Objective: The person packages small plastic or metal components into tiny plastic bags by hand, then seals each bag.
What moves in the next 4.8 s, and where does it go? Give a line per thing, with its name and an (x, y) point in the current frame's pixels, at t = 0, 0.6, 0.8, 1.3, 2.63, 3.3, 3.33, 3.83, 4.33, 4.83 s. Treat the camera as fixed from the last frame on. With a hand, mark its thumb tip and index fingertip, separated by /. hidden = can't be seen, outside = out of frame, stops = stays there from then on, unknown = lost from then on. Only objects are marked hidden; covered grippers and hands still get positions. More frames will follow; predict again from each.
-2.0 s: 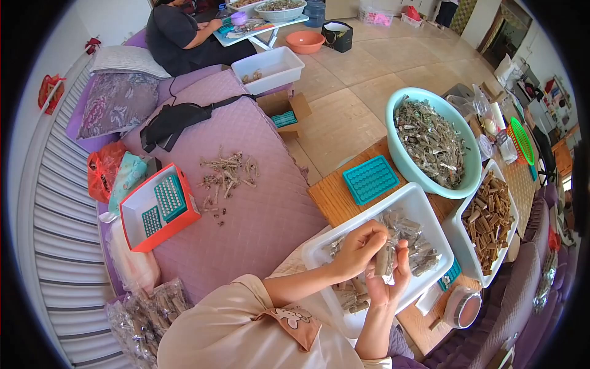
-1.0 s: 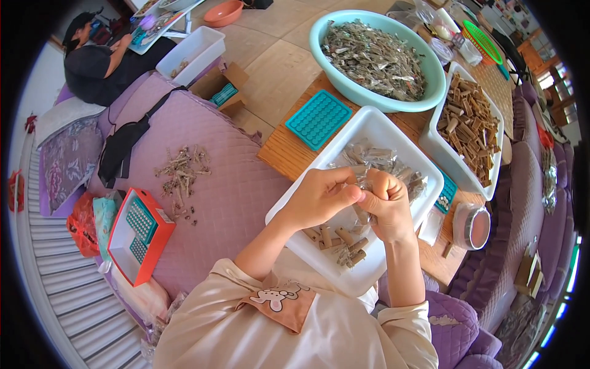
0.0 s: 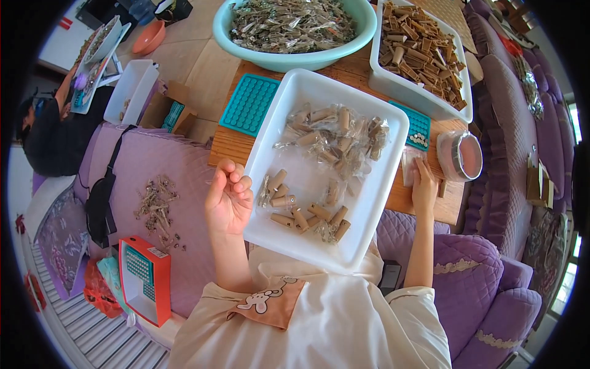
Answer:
small clear plastic bag: (411, 166) (413, 169) (410, 168) (411, 171) (234, 186) (272, 203) (269, 199) (329, 242) (316, 198) (318, 189)
brown tube with metal clasp: hidden hidden hidden hidden (301, 143) (355, 167) (357, 172) (327, 187) (314, 178) (363, 160)
left hand: (215, 173)/(227, 167) (223, 175)/(232, 170) (223, 175)/(232, 170) (223, 177)/(235, 172) (230, 206)/(241, 185) (284, 201)/(291, 196) (279, 196)/(284, 191) (317, 239)/(316, 238) (302, 199)/(299, 188) (309, 197)/(296, 171)
right hand: (418, 169)/(418, 162) (430, 163)/(428, 159) (421, 166)/(419, 164) (414, 171)/(410, 166) (310, 152)/(304, 151) (348, 163)/(326, 150) (350, 173)/(329, 159) (333, 193)/(310, 175) (323, 187)/(316, 168) (369, 172)/(377, 155)

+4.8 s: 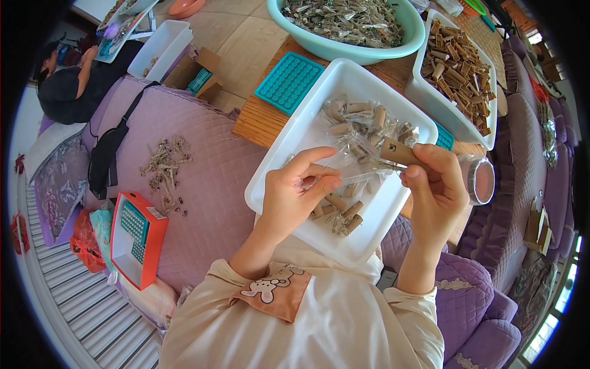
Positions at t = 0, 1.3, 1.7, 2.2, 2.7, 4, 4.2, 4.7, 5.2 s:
small clear plastic bag: (348, 175) (372, 198) (371, 180) (381, 177) (383, 167) (380, 199) (416, 184) (401, 137) (401, 137)
brown tube with metal clasp: (402, 154) (378, 190) (371, 173) (373, 181) (375, 170) (374, 204) (416, 185) (399, 136) (399, 136)
left hand: (338, 181)/(331, 152) (361, 197)/(374, 188) (360, 177)/(369, 161) (373, 182)/(376, 157) (355, 163)/(344, 130) (366, 179)/(355, 181) (350, 180)/(332, 174) (273, 133)/(284, 144) (295, 144)/(296, 169)
right hand: (406, 166)/(416, 152) (385, 189)/(384, 171) (381, 176)/(381, 156) (389, 183)/(401, 157) (391, 162)/(381, 156) (395, 177)/(385, 174) (418, 169)/(416, 170) (417, 138)/(438, 121) (434, 186)/(437, 180)

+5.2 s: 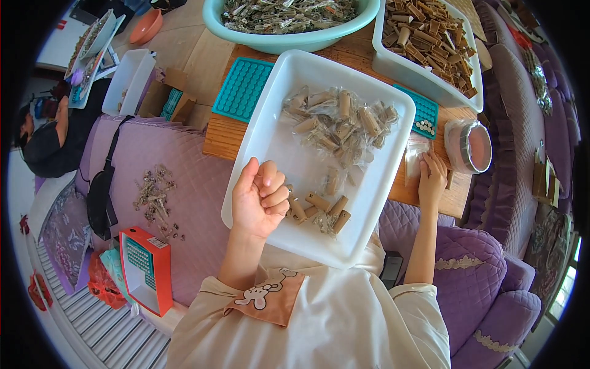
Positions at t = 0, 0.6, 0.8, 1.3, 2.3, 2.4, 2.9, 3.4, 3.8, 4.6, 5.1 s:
small clear plastic bag: (416, 159) (379, 163) (312, 175) (267, 186) (303, 201) (299, 200) (282, 184) (280, 189) (283, 196) (293, 205) (289, 202)
brown tube with metal clasp: hidden hidden hidden hidden (315, 146) (315, 136) hidden hidden hidden (340, 183) (353, 177)
left hand: (255, 159)/(261, 184) (320, 179)/(332, 166) (310, 179)/(315, 165) (259, 183)/(265, 164) (317, 203)/(318, 198) (311, 201)/(311, 201) (288, 188)/(292, 187) (275, 179)/(282, 180) (282, 186)/(288, 185) (292, 194)/(300, 188) (286, 193)/(296, 190)
right hand: (425, 162)/(427, 154) (396, 167)/(398, 156) (328, 169)/(328, 153) (317, 200)/(320, 187) (325, 133)/(296, 126) (326, 127)/(302, 120) (304, 180)/(304, 159) (308, 184)/(307, 177) (323, 174)/(324, 171) (324, 182)/(325, 184) (337, 180)/(338, 180)

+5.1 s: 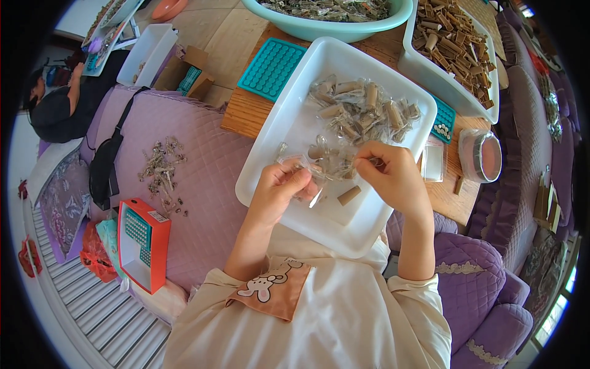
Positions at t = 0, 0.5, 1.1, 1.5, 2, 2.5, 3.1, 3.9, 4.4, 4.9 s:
small clear plastic bag: (308, 183) (311, 186) (309, 184) (308, 182) (315, 198) (329, 213) (330, 211) (317, 191) (300, 174) (273, 176)
brown tube with metal clasp: (376, 163) (383, 173) (362, 188) (348, 197) (360, 210) (359, 202) (389, 151) (357, 176) (343, 146) (313, 123)
left hand: (307, 171)/(317, 171) (314, 174)/(324, 174) (311, 182)/(327, 175) (310, 178)/(322, 166) (317, 195)/(328, 176) (336, 210)/(342, 195) (325, 209)/(337, 193) (307, 167)/(325, 173) (281, 163)/(295, 140) (259, 176)/(272, 158)
right hand: (360, 164)/(361, 165) (367, 171)/(367, 170) (345, 201)/(374, 165) (338, 206)/(346, 185) (355, 216)/(362, 198) (354, 200)/(362, 188) (372, 153)/(380, 145) (339, 203)/(345, 141) (340, 153)/(335, 131) (322, 133)/(310, 112)

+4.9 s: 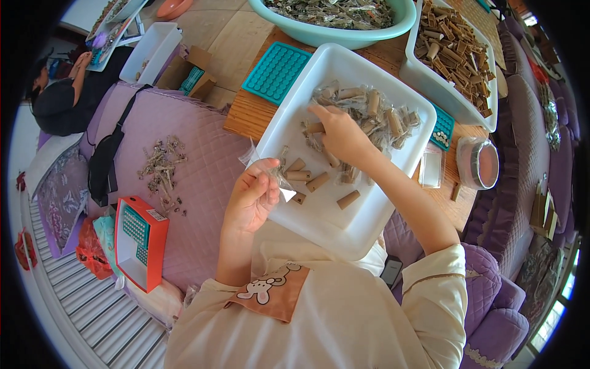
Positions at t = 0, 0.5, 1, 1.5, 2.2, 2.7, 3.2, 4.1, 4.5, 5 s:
small clear plastic bag: (275, 178) (280, 185) (314, 196) (311, 173) (322, 176) (332, 180) (348, 188) (353, 169) (364, 158) (362, 149)
brown tube with metal clasp: (315, 127) (324, 137) stops
brown tube with metal clasp: (318, 182) (332, 160) (349, 136) (336, 164) (419, 128) (366, 163) (354, 180) (349, 171) (355, 159) (354, 150)
left hand: (261, 177)/(274, 160) (264, 184)/(281, 166) (315, 206)/(322, 177) (316, 180)/(319, 173) (328, 183)/(328, 177) (337, 191)/(336, 172) (352, 196)/(351, 172) (349, 174)/(347, 151) (324, 137)/(373, 151) (316, 140)/(369, 154)
right hand: (323, 137)/(312, 117) (323, 195)/(323, 186) (359, 134)/(334, 139) (340, 167)/(330, 156) (423, 143)/(422, 115) (374, 174)/(379, 154) (367, 173)/(366, 161) (364, 156)/(357, 149) (382, 135)/(369, 138) (391, 140)/(373, 147)

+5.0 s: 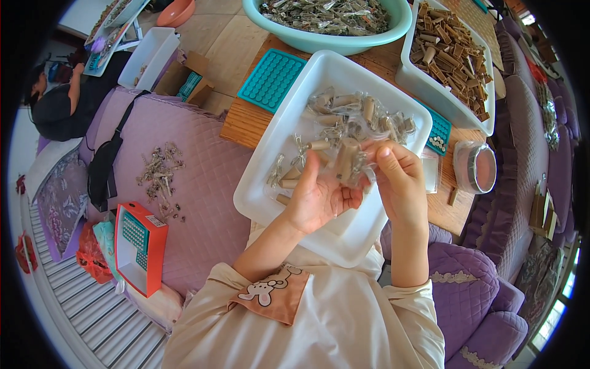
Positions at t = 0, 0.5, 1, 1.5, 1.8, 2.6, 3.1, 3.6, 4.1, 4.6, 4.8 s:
small clear plastic bag: (355, 159) (358, 153) (378, 165) (351, 173) (349, 184) (354, 192) (358, 212) (387, 150) (403, 129) stops
brown tube with metal clasp: (347, 160) (347, 156) (372, 171) (350, 178) (350, 185) (349, 201) (348, 219) (384, 150) (400, 125) stops
small clear plastic bag: hidden hidden hidden hidden hidden hidden hidden hidden (427, 169) (427, 175) (454, 168)
left hand: (309, 150)/(363, 163) (370, 186)/(360, 156) (305, 162)/(304, 147) (320, 168)/(317, 176) (337, 169)/(346, 157) (319, 183)/(322, 191) (343, 195)/(330, 191) (278, 168)/(280, 182) (190, 27)/(187, 22) (218, 35)/(216, 43) (246, 72)/(259, 67)
right hand: (383, 149)/(365, 157) (382, 146)/(362, 151) (404, 151)/(393, 153) (372, 156)/(357, 157) (349, 170)/(347, 164) (375, 179)/(354, 181) (384, 183)/(368, 192) (387, 135)/(405, 153) (439, 165)/(444, 156) (435, 178)/(436, 172) (446, 181)/(450, 173)

